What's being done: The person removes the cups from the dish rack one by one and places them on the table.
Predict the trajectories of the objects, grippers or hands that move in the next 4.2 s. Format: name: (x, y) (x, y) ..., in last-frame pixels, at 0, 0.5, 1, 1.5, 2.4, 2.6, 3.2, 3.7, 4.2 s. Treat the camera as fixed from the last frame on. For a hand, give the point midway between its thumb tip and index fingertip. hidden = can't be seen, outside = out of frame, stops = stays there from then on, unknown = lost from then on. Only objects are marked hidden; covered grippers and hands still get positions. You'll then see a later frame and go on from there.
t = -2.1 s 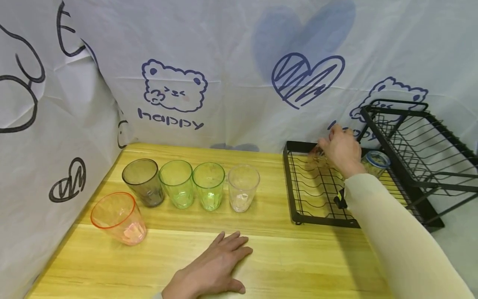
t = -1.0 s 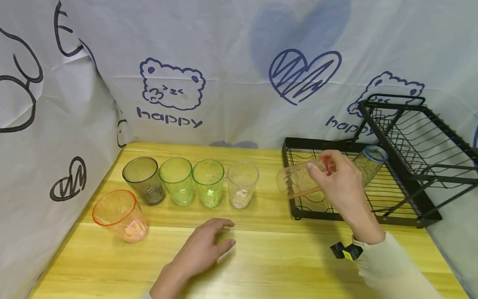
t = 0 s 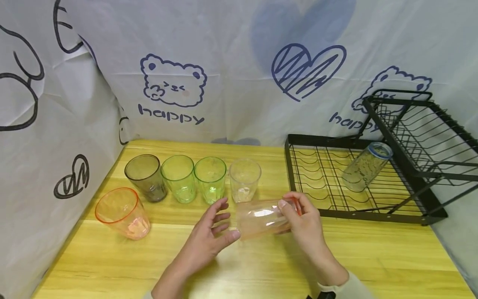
translucent orange cup: (267, 218) (257, 223) (255, 224) (255, 224) (247, 226) (239, 230) (188, 219) (174, 212) (170, 211)
left hand: (233, 210) (235, 215) (236, 216) (238, 217) (235, 220) (231, 221) (192, 208) (182, 203) (174, 199)
right hand: (278, 198) (269, 203) (267, 203) (267, 204) (259, 208) (255, 216) (267, 232) unknown

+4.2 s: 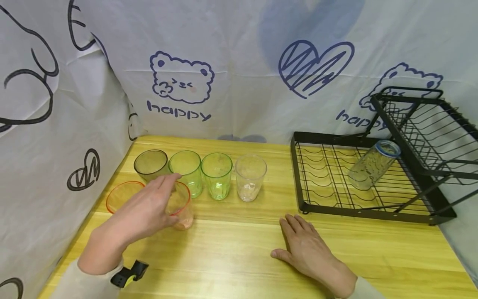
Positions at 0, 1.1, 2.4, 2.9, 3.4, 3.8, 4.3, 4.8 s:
left hand: (182, 194) (178, 191) (208, 203) (237, 237) (242, 248) (244, 252) stops

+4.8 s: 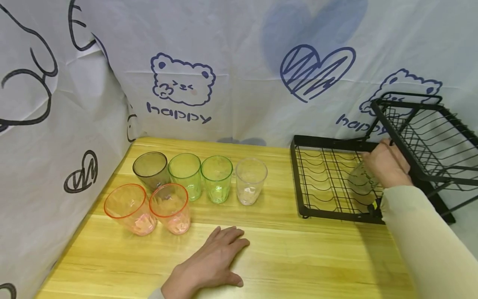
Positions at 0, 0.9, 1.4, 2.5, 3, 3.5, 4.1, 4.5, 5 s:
translucent blue cup: (368, 169) (368, 169) (361, 164) (319, 171) (303, 191) (285, 212) (270, 223) (264, 230) (255, 231)
right hand: (369, 148) (365, 149) (351, 145) (319, 155) (303, 174) (288, 192) (278, 203) (272, 211) (265, 214)

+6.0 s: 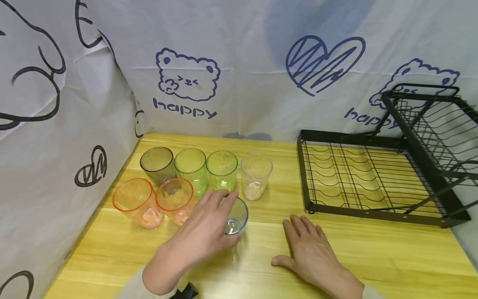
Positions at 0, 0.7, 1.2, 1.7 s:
translucent blue cup: (232, 218) (225, 209) (221, 207) (222, 206)
left hand: (237, 209) (230, 201) (226, 197) (226, 197)

